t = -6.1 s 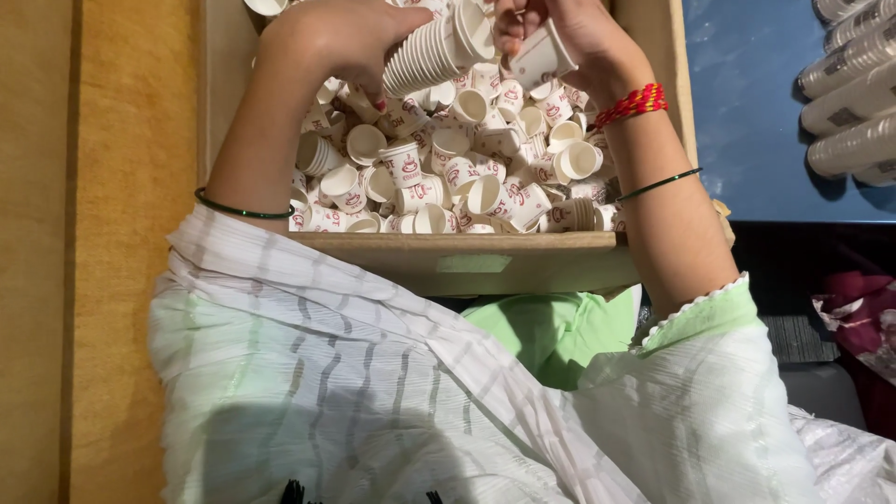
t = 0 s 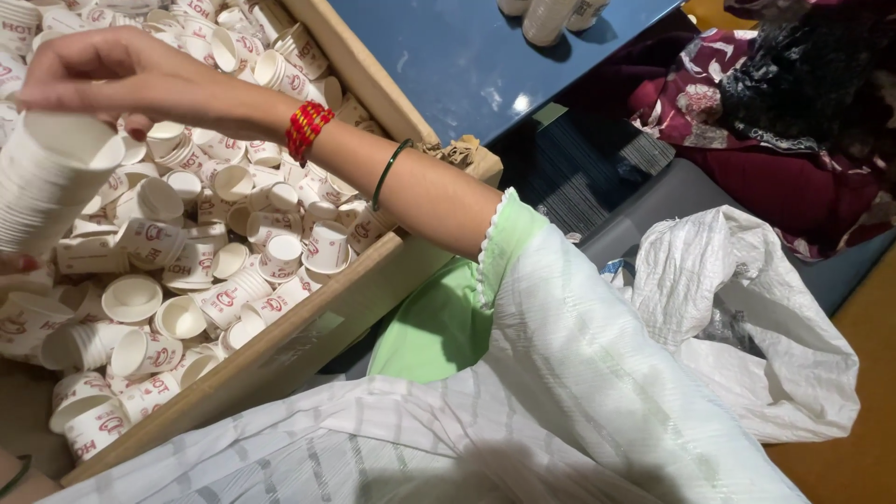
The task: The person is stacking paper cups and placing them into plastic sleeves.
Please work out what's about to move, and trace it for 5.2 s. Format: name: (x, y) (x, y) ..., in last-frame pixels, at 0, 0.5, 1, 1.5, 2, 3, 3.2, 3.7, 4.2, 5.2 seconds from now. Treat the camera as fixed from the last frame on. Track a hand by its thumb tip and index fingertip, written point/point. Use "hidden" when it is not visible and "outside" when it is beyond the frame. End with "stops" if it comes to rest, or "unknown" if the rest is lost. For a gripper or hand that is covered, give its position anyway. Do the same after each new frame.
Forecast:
tall stack of paper cups: (49, 182) (57, 204) (61, 214) (79, 215) (68, 223) (72, 224) (63, 226) (62, 197) outside (508, 81)
right hand: (39, 107)/(40, 126) (267, 279)/(247, 263) (243, 280)/(261, 257) (245, 256)/(239, 257) (220, 250)/(212, 249) (219, 315)/(205, 301) (192, 253)/(203, 248) (69, 94)/(60, 84) (80, 174)/(12, 84) (451, 129)/(475, 97)

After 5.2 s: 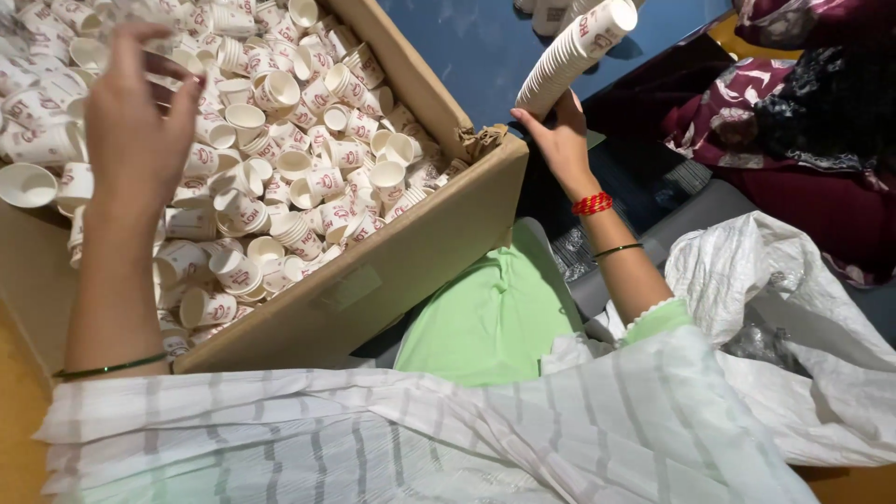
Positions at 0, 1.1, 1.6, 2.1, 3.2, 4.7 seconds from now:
tall stack of paper cups: (574, 59) (555, 51) stops
clear printed plastic sleeve: hidden hidden (128, 41) hidden (607, 360) outside
right hand: (515, 112)/(538, 86) (497, 269)/(496, 255) (495, 272)/(493, 259) (506, 259)/(505, 248) (647, 301)/(601, 268) outside/(597, 4)

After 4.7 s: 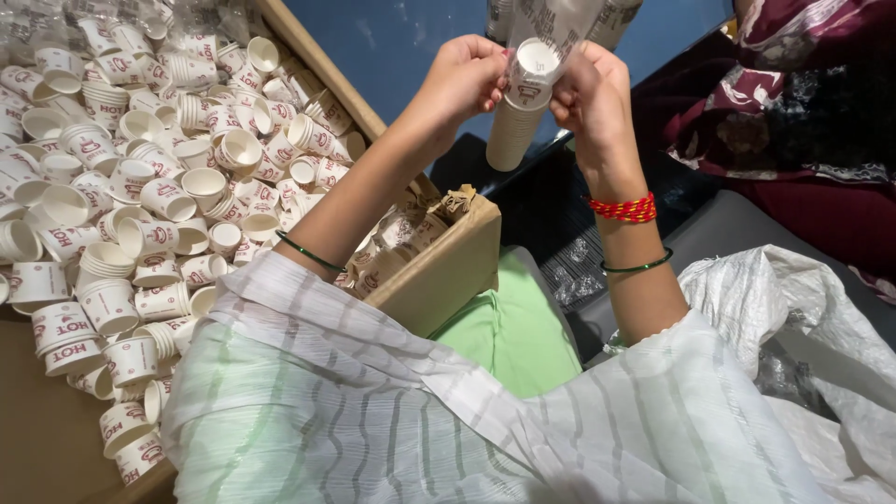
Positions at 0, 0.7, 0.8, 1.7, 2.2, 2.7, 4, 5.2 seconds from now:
clear printed plastic sleeve: (553, 25) (562, 14) (566, 13) (593, 16) outside hidden hidden hidden
left hand: (506, 58)/(509, 61) (507, 59)/(502, 72) (507, 62)/(503, 74) (499, 46)/(492, 63) (561, 66)/(553, 77) (620, 221)/(654, 164) (591, 204)/(612, 193) (600, 229)/(602, 227)
right hand: (565, 49)/(559, 72) (567, 66)/(556, 76) (571, 66)/(558, 74) (603, 76)/(599, 73) (682, 127)/(675, 128) (780, 202)/(767, 205) (704, 229)/(715, 232) (667, 250)/(660, 235)

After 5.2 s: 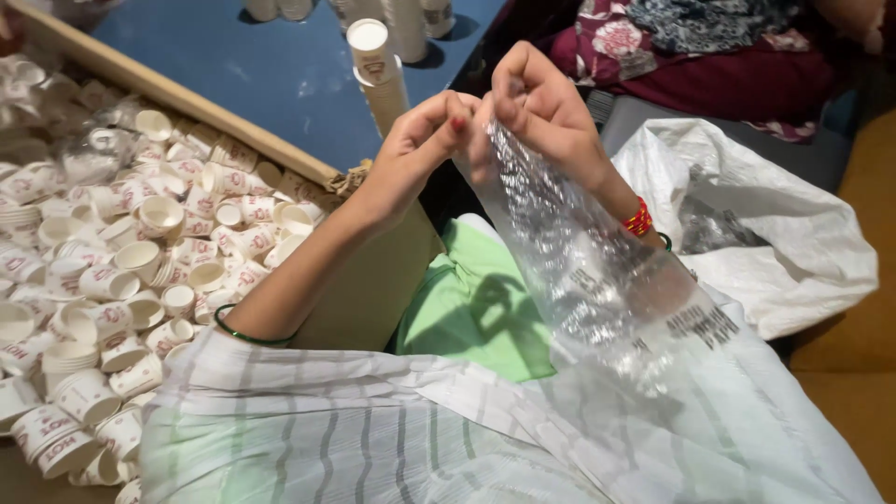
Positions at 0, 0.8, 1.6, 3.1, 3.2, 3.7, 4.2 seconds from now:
tall stack of paper cups: (379, 74) (379, 74) (399, 63) outside outside outside outside
clear printed plastic sleeve: (581, 259) (384, 26) (401, 57) outside outside outside outside
left hand: (459, 121)/(471, 124) (376, 87)/(369, 89) (398, 114)/(400, 92) (453, 178)/(452, 147) (454, 177)/(452, 151) (447, 182)/(455, 125) (138, 302)/(99, 289)
right hand: (509, 111)/(510, 108) (422, 76)/(428, 73) (406, 125)/(421, 81) outside outside (494, 97)/(518, 75) (328, 48)/outside

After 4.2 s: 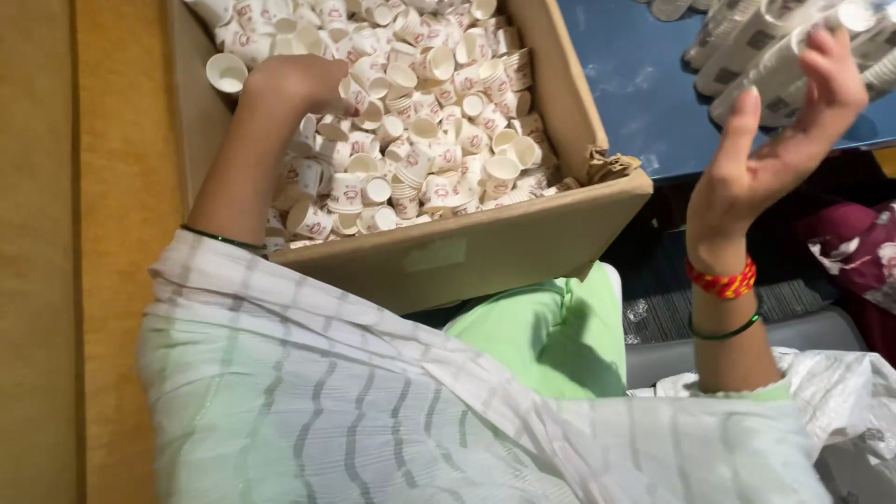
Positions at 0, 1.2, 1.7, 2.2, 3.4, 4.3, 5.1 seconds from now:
short stack of paper cups: hidden hidden hidden hidden (383, 63) (367, 35) (369, 85)
few nested paper cups: hidden hidden hidden hidden hidden (383, 135) (384, 163)
left hand: (354, 121)/(338, 86) (545, 367)/(599, 376) (539, 401)/(614, 373) (438, 114)/(444, 81) (400, 122)/(383, 51) (385, 30)/(365, 2) unknown
right hand: (733, 95)/(790, 58) (430, 145)/(431, 140) (435, 149)/(420, 130) (443, 160)/(429, 141) (376, 67)/(373, 73) (396, 12)/(386, 37) (401, 178)/(395, 152)

